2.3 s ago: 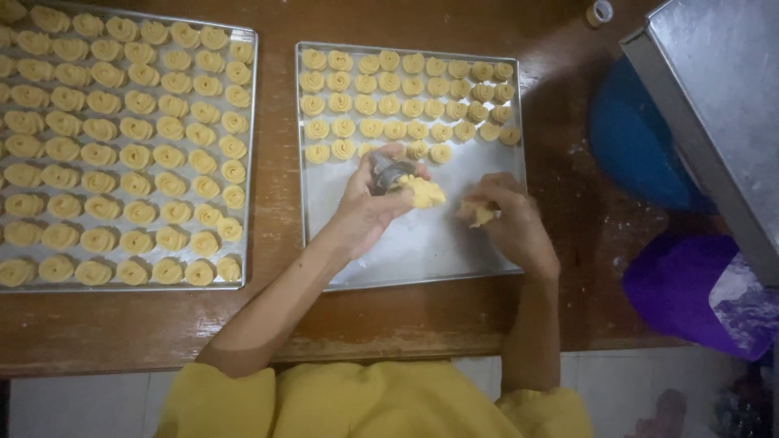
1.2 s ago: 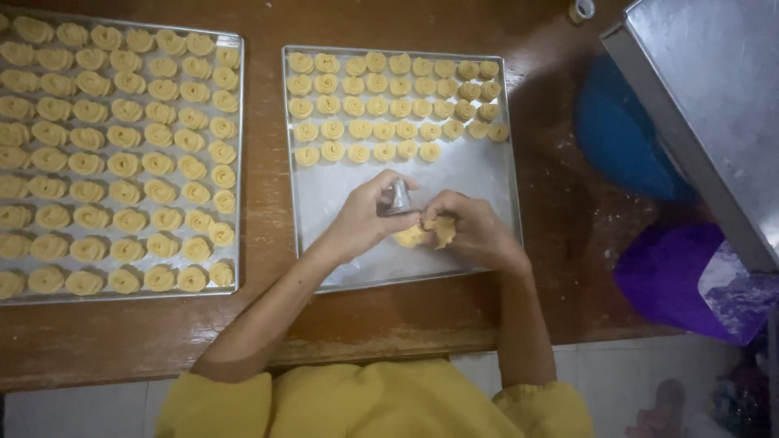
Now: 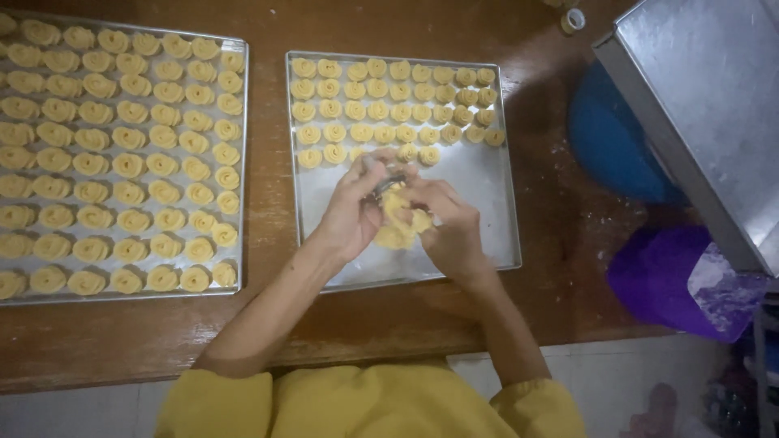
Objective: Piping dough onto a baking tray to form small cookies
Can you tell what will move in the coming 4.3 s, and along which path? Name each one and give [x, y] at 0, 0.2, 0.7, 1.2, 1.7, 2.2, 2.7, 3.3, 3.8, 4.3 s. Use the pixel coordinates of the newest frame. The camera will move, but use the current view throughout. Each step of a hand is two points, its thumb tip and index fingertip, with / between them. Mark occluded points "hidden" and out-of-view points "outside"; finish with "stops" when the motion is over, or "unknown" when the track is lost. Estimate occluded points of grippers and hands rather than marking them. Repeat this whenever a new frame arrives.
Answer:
metal piping nozzle: [382, 180] [378, 172] [380, 165] [378, 157] [376, 157] [381, 158] [385, 160] [418, 167] [427, 182] [429, 194]
yellow piped dough cookie: hidden hidden hidden hidden hidden [368, 135] [371, 137] [387, 141] [385, 152] [383, 164]
left hand: [378, 161]/[392, 156] [385, 175]/[390, 141] [390, 158]/[400, 149] [389, 151]/[393, 136] [386, 155]/[398, 148] [386, 159]/[400, 152] [388, 160]/[405, 154] [392, 156]/[418, 155] [364, 149]/[385, 143] [364, 151]/[372, 142]
right hand: [403, 207]/[403, 187] [401, 206]/[406, 166] [407, 183]/[391, 156] [411, 186]/[394, 152] [397, 177]/[390, 157] [400, 175]/[388, 156] [406, 174]/[399, 164] [425, 168]/[426, 154] [424, 174]/[431, 170] [423, 189]/[431, 182]

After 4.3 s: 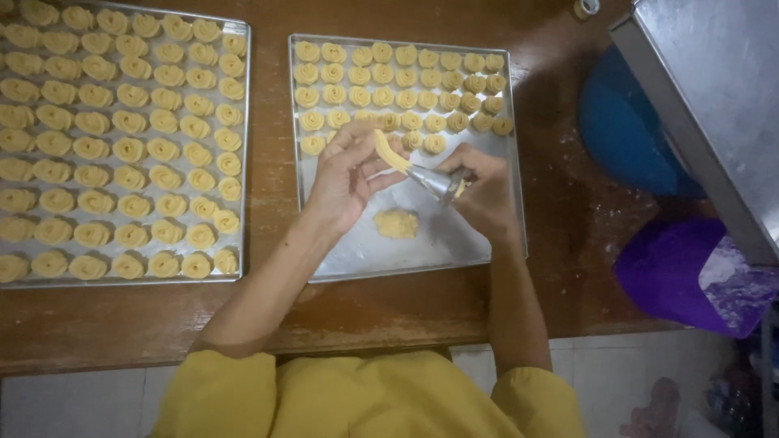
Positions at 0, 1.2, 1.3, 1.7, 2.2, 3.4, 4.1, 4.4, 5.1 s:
metal piping nozzle: [435, 184] [513, 155] [515, 156] [516, 158] [510, 159] [442, 161] [413, 157] [410, 155] [396, 146]
yellow piped dough cookie: [388, 152] [428, 165] [439, 152] [458, 138] [466, 144] hidden hidden hidden [456, 147]
left hand: [368, 138]/[377, 129] [427, 158]/[439, 148] [436, 148]/[441, 145] [452, 134]/[462, 134] [450, 137]/[466, 140] [429, 156]/[444, 144] [420, 155]/[418, 145] [414, 153]/[413, 141] [369, 129]/[393, 130]
right hand: [429, 178]/[437, 171] [515, 149]/[521, 156] [515, 149]/[522, 156] [514, 148]/[525, 153] [511, 150]/[520, 154] [450, 161]/[448, 140] [429, 161]/[417, 138] [429, 175]/[413, 134] [402, 194]/[388, 175]

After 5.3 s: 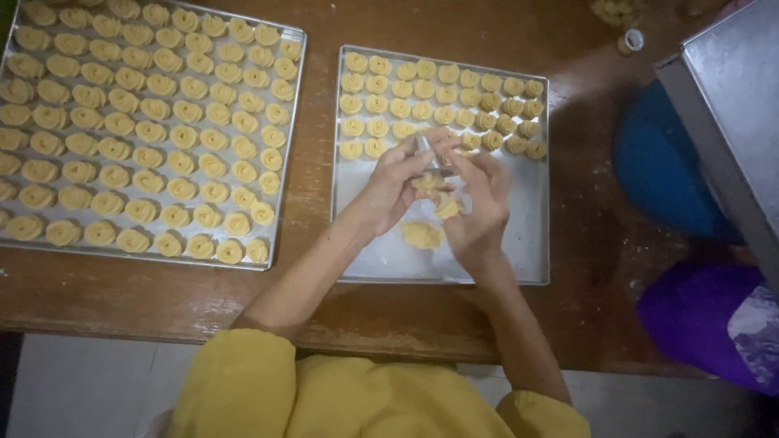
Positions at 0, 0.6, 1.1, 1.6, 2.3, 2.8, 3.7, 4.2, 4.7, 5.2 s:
metal piping nozzle: [428, 156] [418, 156] [420, 156] [424, 156] [432, 158] [460, 173] [473, 201] [477, 204] [545, 165] [576, 159]
yellow piped dough cookie: hidden hidden hidden [415, 134] [420, 137] [431, 147] [432, 172] [439, 193] [470, 175] [514, 162]
left hand: [426, 150]/[443, 134] [428, 151]/[441, 148] [428, 156]/[442, 150] [429, 158]/[442, 157] [435, 162]/[448, 155] [436, 155]/[460, 165] [420, 149]/[436, 150] [446, 180]/[438, 189] [470, 166]/[470, 167] [500, 155]/[505, 159]
right hand: [447, 191]/[452, 157] [445, 197]/[436, 156] [442, 180]/[437, 156] [436, 178]/[436, 160] [448, 175]/[445, 168] [465, 169]/[471, 164] [468, 197]/[474, 187] [477, 205]/[479, 195] [553, 170]/[554, 166] [579, 162]/[586, 164]

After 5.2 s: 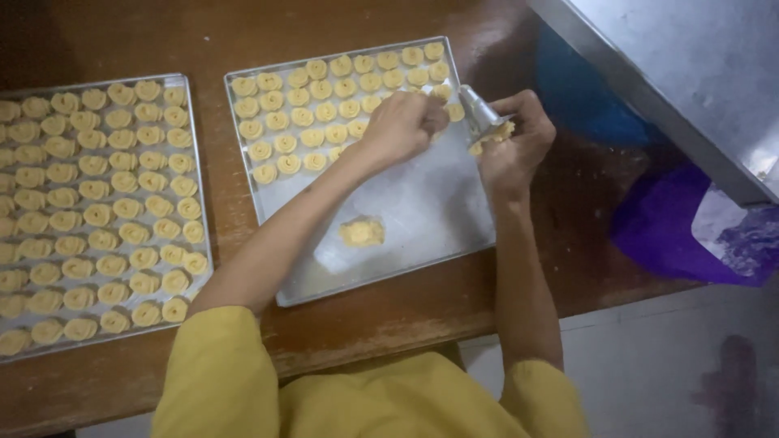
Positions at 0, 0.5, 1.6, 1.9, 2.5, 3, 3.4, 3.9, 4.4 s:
metal piping nozzle: [482, 114] [476, 117] [379, 167] [366, 172] [333, 162] [359, 176] [354, 171] [341, 162] [331, 173]
left hand: [418, 132]/[425, 135] [423, 124]/[453, 111] [382, 165]/[392, 152] [377, 171]/[382, 163] [347, 156]/[356, 146] [384, 202]/[372, 163] [378, 188]/[361, 146] [356, 180]/[340, 136] [308, 152]/[335, 155]
right hand: [487, 116]/[492, 116] [478, 114]/[486, 115] [376, 173]/[384, 147] [383, 168]/[381, 154] [359, 192]/[354, 137] [374, 194]/[364, 133] [383, 200]/[357, 144] [357, 190]/[358, 134] [354, 194]/[343, 172]

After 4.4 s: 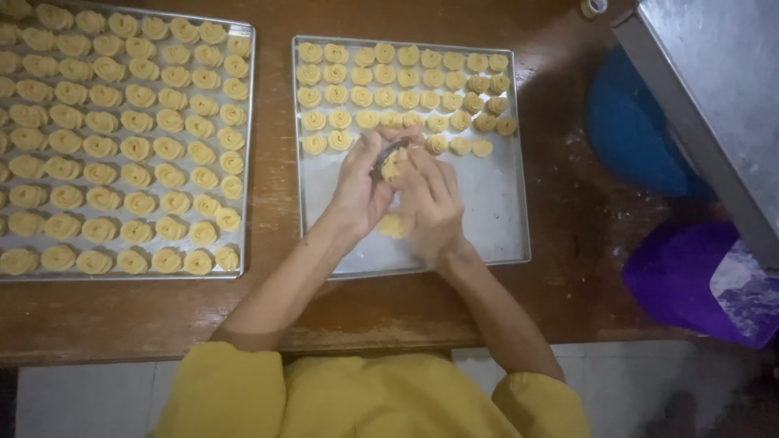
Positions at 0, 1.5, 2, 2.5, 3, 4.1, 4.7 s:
metal piping nozzle: [385, 156] [393, 149] [390, 146] [396, 147] [398, 149] [444, 183] [452, 184]
yellow piped dough cookie: hidden hidden [379, 126] [383, 126] [383, 135] [399, 150] [415, 179]
left hand: [368, 130]/[393, 139] [404, 145]/[416, 139] [398, 147]/[416, 142] [399, 150]/[418, 146] [402, 152]/[421, 145] [372, 129]/[394, 125] [417, 165]/[415, 173]
right hand: [404, 182]/[403, 157] [420, 171]/[412, 152] [412, 169]/[407, 151] [417, 169]/[414, 162] [422, 168]/[415, 159] [439, 177]/[448, 169] [446, 181]/[456, 174]

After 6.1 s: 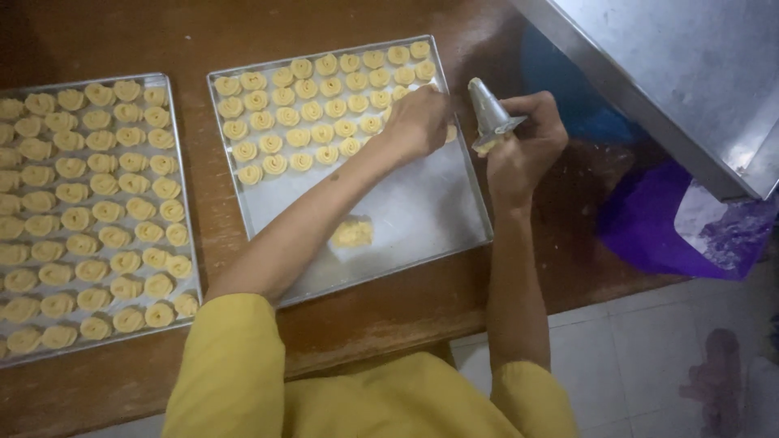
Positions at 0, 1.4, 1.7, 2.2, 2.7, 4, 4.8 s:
metal piping nozzle: [491, 112] [325, 177] [323, 176] [310, 170] [321, 174] [307, 167] [299, 168]
left hand: [435, 121]/[460, 113] [332, 173]/[332, 163] [333, 173]/[333, 165] [291, 162]/[306, 159] [345, 186]/[323, 152] [288, 157]/[307, 156] [299, 164]/[310, 133]
right hand: [493, 112]/[504, 112] [351, 176]/[325, 144] [351, 186]/[319, 138] [348, 189]/[330, 136] [345, 188]/[327, 151] [340, 188]/[318, 167] [328, 198]/[317, 150]

